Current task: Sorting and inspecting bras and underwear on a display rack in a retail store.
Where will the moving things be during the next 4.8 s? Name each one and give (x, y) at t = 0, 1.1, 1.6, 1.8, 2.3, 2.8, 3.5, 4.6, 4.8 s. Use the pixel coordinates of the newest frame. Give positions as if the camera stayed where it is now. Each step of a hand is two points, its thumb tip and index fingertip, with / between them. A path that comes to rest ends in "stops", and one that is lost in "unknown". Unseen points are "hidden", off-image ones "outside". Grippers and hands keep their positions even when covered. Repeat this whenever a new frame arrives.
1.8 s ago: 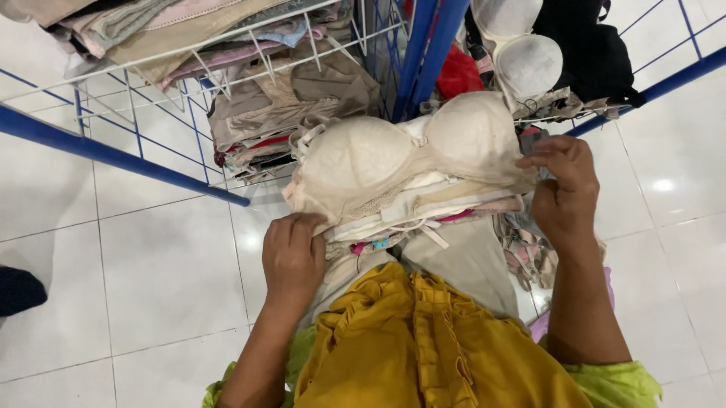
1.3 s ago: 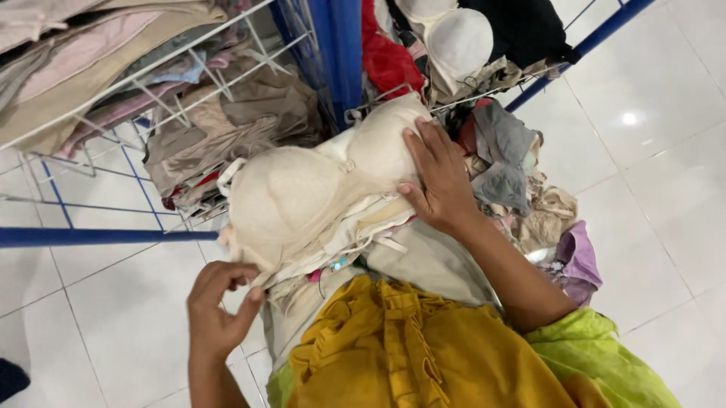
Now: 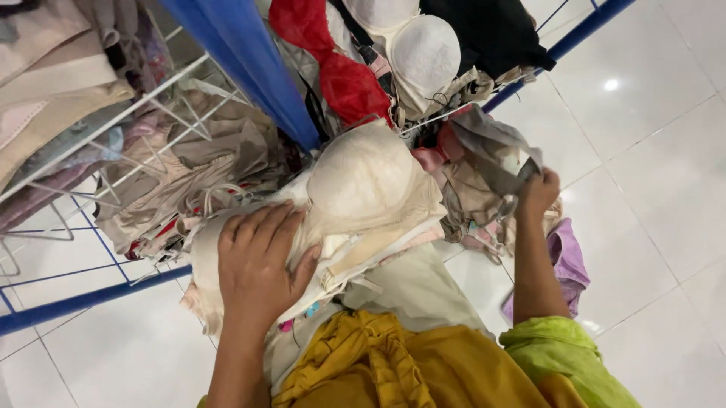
gray bra with mauve band: (499, 147) (263, 242) (296, 263) (296, 259) (308, 246) (315, 253) (313, 253) (319, 249) (319, 249)
left hand: (316, 243)/(299, 209) (165, 216)/(152, 179) (227, 333)/(226, 309) (231, 343)/(217, 318) (183, 324)/(161, 298) (232, 364)/(213, 333) (289, 294)/(252, 249) (282, 279)/(246, 246) (281, 281)/(245, 247)
right hand: (538, 174)/(536, 168) (437, 63)/(418, 49) (432, 209)/(397, 203) (430, 211)/(404, 193) (457, 156)/(451, 137) (440, 228)/(422, 189) (331, 246)/(330, 183) (425, 172)/(426, 181) (424, 178)/(426, 186)

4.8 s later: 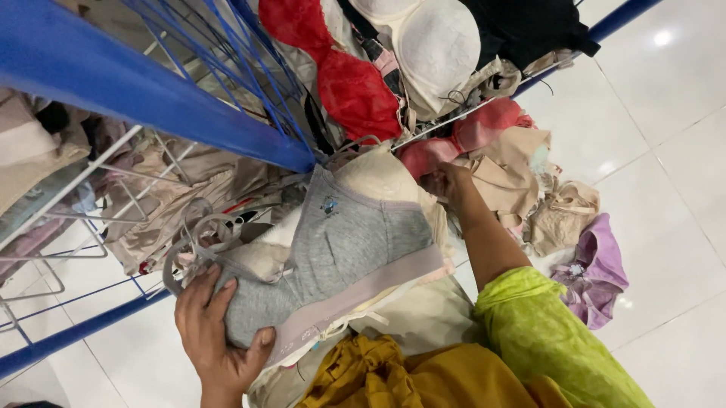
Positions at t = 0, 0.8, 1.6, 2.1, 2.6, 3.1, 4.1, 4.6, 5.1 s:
coral pink padded bra: (463, 138) (549, 183) outside outside outside outside (260, 394) outside outside
left hand: (271, 319)/(231, 281) (264, 355)/(221, 312) (261, 346)/(58, 341) (208, 328)/(151, 336) (239, 392)/outside (105, 393)/outside outside outside outside
right hand: (437, 161)/(440, 170) (672, 140)/(641, 140) (502, 234)/(454, 196) (417, 326)/(454, 291) (348, 367)/(425, 363) (634, 295)/(684, 305) (459, 263)/(414, 258) (462, 354)/(443, 290) (185, 355)/(212, 343)

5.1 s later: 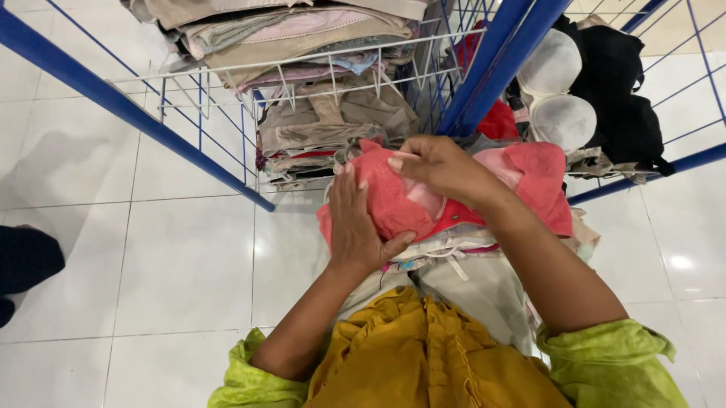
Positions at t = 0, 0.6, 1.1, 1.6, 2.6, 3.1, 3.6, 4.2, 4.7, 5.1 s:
stack of light-colored bras: (442, 244) (442, 244) (450, 249) (440, 246) (535, 229) (494, 130) (530, 129) hidden hidden hidden
gray bra with mauve band: (482, 144) (482, 144) (504, 162) (513, 166) (670, 223) (571, 106) (537, 102) (526, 108) (529, 101) (532, 95)
coral pink padded bra: (448, 195) (453, 189) (471, 202) (471, 203) (601, 210) (527, 125) (489, 118) (507, 131) (487, 141) (516, 88)
left hand: (414, 232)/(363, 179) (412, 237)/(368, 177) (393, 244)/(358, 198) (411, 244)/(425, 236) (522, 183)/(528, 192) (463, 110)/(460, 115) (514, 120)/(497, 99) (507, 150)/(489, 108) (502, 157)/(489, 109) (492, 154)/(482, 116)
right hand: (394, 164)/(399, 173) (486, 135)/(489, 115) (533, 176)/(533, 153) (545, 196)/(525, 184) (623, 309)/(607, 295) (531, 159)/(526, 156) (480, 159)/(476, 160) (508, 147)/(514, 139) (461, 120)/(474, 95) (511, 134)/(533, 112)

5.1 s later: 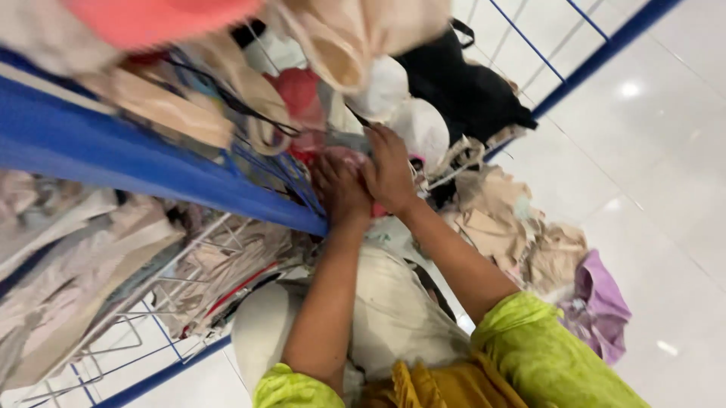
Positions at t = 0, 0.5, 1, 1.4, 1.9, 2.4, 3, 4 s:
coral pink padded bra: (323, 142) (327, 156) stops
beige seamless bra top: (490, 215) (492, 202) (482, 195) (478, 203) (376, 255) (324, 271) (377, 292) (329, 275)
left hand: (367, 175)/(331, 150) (398, 196)/(363, 163) (407, 209)/(388, 176) (428, 242)/(417, 203) (280, 308)/(282, 285) (294, 308)/(295, 298) (367, 312)/(330, 286) (159, 342)/(152, 342)
right hand: (365, 159)/(369, 128) (511, 228)/(534, 229) (508, 202)/(506, 193) (529, 177)/(512, 161) (444, 198)/(438, 191) (346, 319)/(340, 284) (371, 333)/(361, 299) (490, 222)/(467, 201)

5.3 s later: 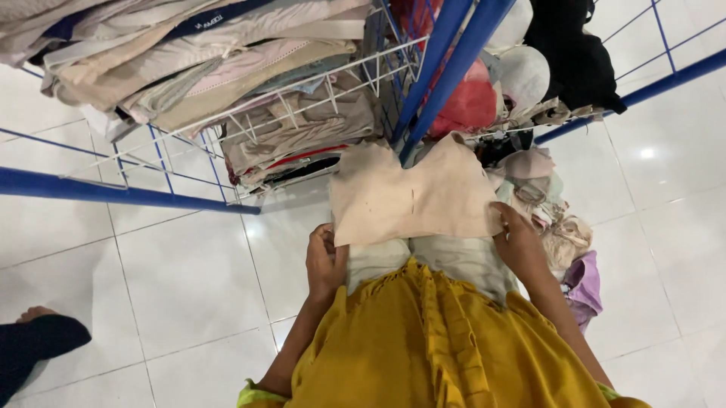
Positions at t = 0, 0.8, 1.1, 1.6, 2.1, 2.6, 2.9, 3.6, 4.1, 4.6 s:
beige seamless bra top: (414, 202) (453, 209) (438, 188) (425, 210) (433, 226) stops
pale pink padded bra: (524, 168) (524, 168) (524, 168) (524, 168) (524, 168) (503, 184) (507, 183) (583, 189) (559, 177) (433, 201)
left hand: (344, 240)/(332, 226) (303, 170)/(306, 147) (331, 204)/(328, 191) (339, 248)/(339, 235) (386, 219)/(384, 190) (380, 220)/(375, 194) (378, 218)/(373, 192) (381, 211)/(378, 186) (457, 191)/(447, 146) (358, 235)/(367, 211)
right hand: (495, 227)/(498, 202) (629, 165)/(611, 163) (556, 191)/(543, 180) (524, 241)/(512, 224) (439, 204)/(458, 166) (463, 206)/(464, 200) (466, 202)/(464, 200) (664, 190)/(661, 172) (687, 138)/(694, 106) (501, 180)/(498, 170)

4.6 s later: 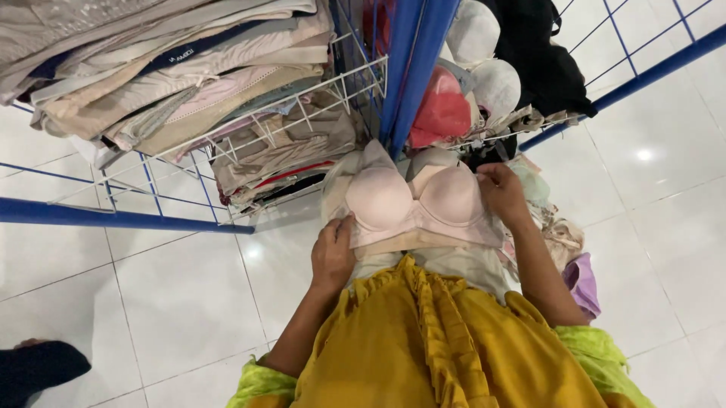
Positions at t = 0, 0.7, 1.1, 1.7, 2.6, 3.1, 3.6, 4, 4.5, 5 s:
pale pink padded bra: (414, 204) (407, 189) (406, 202) (405, 209) (398, 213) stops
black sports bra with gray band: (493, 151) (493, 151) (493, 151) (493, 151) (462, 168) (450, 169) (484, 167) (518, 159) (475, 180) (483, 150)
left hand: (343, 240)/(350, 216) (327, 217)/(341, 191) (331, 249)/(351, 218) (322, 267)/(330, 226) unknown
right hand: (480, 182)/(477, 173) (485, 193)/(476, 155) (487, 196)/(480, 171) (491, 242)/(486, 197) (434, 189)/(437, 184) (430, 188)/(431, 186) (499, 172)/(496, 172) (558, 116)/(555, 110) (474, 148)/(467, 120) (531, 117)/(537, 102)

